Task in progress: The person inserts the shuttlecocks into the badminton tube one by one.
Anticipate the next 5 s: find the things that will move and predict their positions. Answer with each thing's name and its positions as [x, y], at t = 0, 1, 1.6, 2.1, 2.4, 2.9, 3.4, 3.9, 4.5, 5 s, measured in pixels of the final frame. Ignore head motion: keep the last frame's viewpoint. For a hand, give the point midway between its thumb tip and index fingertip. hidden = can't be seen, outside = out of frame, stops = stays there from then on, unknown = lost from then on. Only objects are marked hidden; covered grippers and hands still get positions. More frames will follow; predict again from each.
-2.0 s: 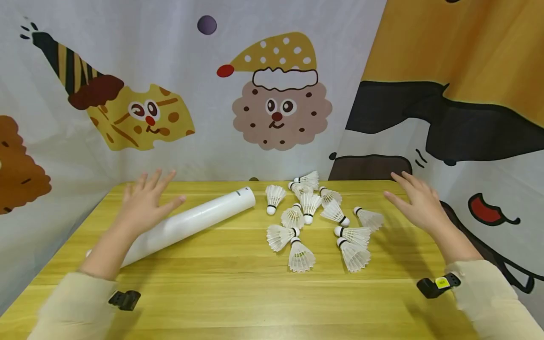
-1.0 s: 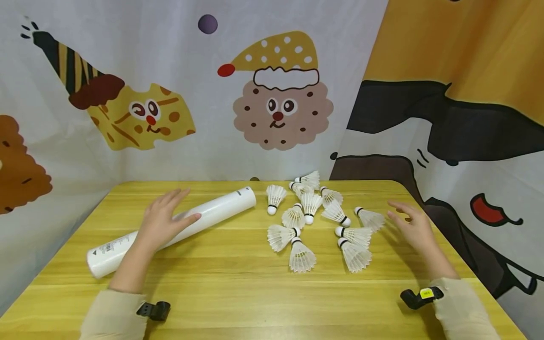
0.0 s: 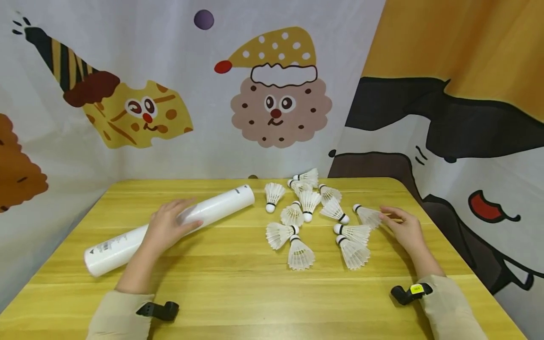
white badminton tube: [173, 229] [173, 229] [173, 228] [179, 220] [182, 221] [186, 226] [187, 231] [186, 235] [190, 236] [192, 236]
white feather shuttlecock: [367, 215] [368, 216] [372, 217] [374, 213] [373, 209] [368, 206] [358, 206] [339, 203] [323, 202] [307, 209]
left hand: [199, 210] [197, 217] [198, 217] [201, 214] [203, 217] [203, 225] [204, 231] [203, 236] [206, 239] [206, 241]
right hand: [384, 211] [385, 213] [389, 211] [392, 208] [393, 204] [389, 199] [378, 197] [358, 193] [341, 191] [323, 197]

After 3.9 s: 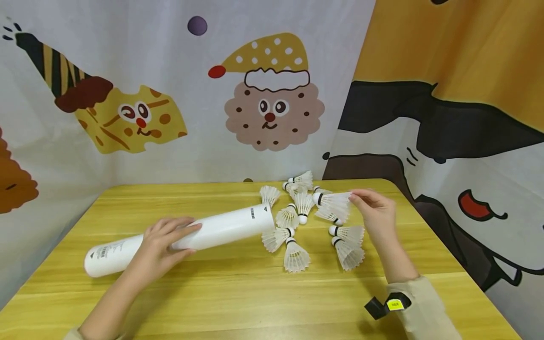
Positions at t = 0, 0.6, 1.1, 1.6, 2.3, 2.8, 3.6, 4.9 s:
white feather shuttlecock: [333, 204] [317, 203] [302, 210] [293, 217] [284, 220] [279, 223] hidden hidden
right hand: [352, 194] [335, 192] [318, 199] [308, 203] [292, 207] [282, 212] [278, 218] [291, 216]

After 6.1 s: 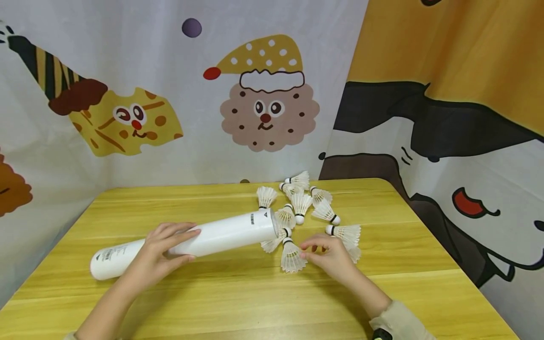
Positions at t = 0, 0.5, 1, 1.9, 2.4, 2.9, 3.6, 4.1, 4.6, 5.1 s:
white feather shuttlecock: [292, 256] [292, 256] [294, 255] [300, 253] [302, 243] [305, 229] [286, 226] [279, 228] [277, 230] hidden
right hand: [302, 253] [301, 255] [304, 252] [311, 242] [316, 232] [320, 218] [298, 214] [284, 216] [277, 221] [273, 226]

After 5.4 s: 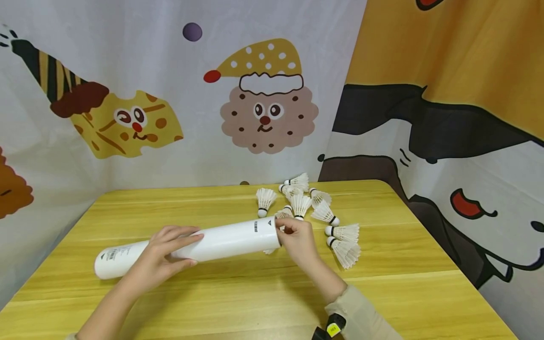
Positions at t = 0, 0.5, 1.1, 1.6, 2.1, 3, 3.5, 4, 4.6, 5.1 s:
white feather shuttlecock: [343, 251] [343, 251] [343, 251] [343, 251] [343, 251] [343, 251] [345, 254] [343, 255] [343, 253] [332, 253]
right hand: [274, 228] [275, 225] [292, 228] [323, 236] [354, 242] [357, 248] [358, 247] [359, 245] [355, 237] [343, 227]

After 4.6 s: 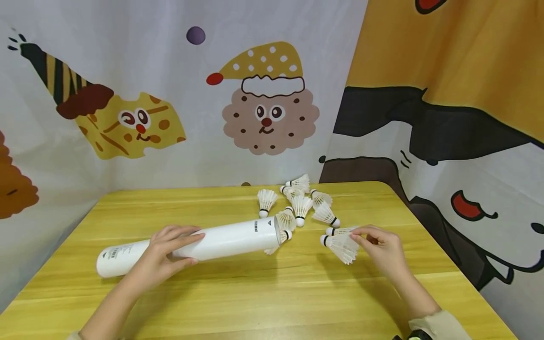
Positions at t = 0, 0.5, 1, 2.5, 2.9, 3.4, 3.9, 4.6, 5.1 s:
white feather shuttlecock: [340, 246] [328, 236] [314, 227] [283, 233] [281, 236] [281, 240] hidden hidden hidden
right hand: [355, 238] [344, 227] [330, 218] [288, 223] [281, 228] [279, 232] [279, 232] [289, 224] [319, 216]

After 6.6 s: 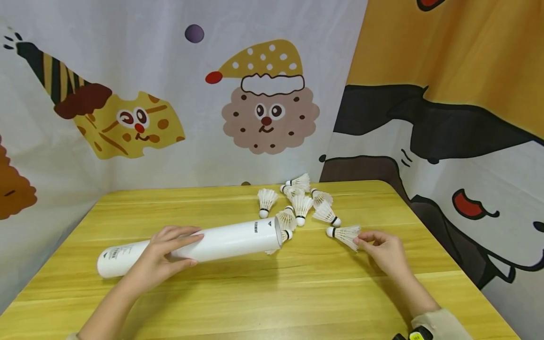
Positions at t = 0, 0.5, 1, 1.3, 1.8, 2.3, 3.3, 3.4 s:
white feather shuttlecock: [344, 235] [344, 235] [343, 234] [343, 230] [338, 221] [322, 217] [290, 230] [289, 229]
right hand: [359, 240] [357, 239] [359, 238] [360, 235] [355, 227] [335, 224] [295, 238] [293, 238]

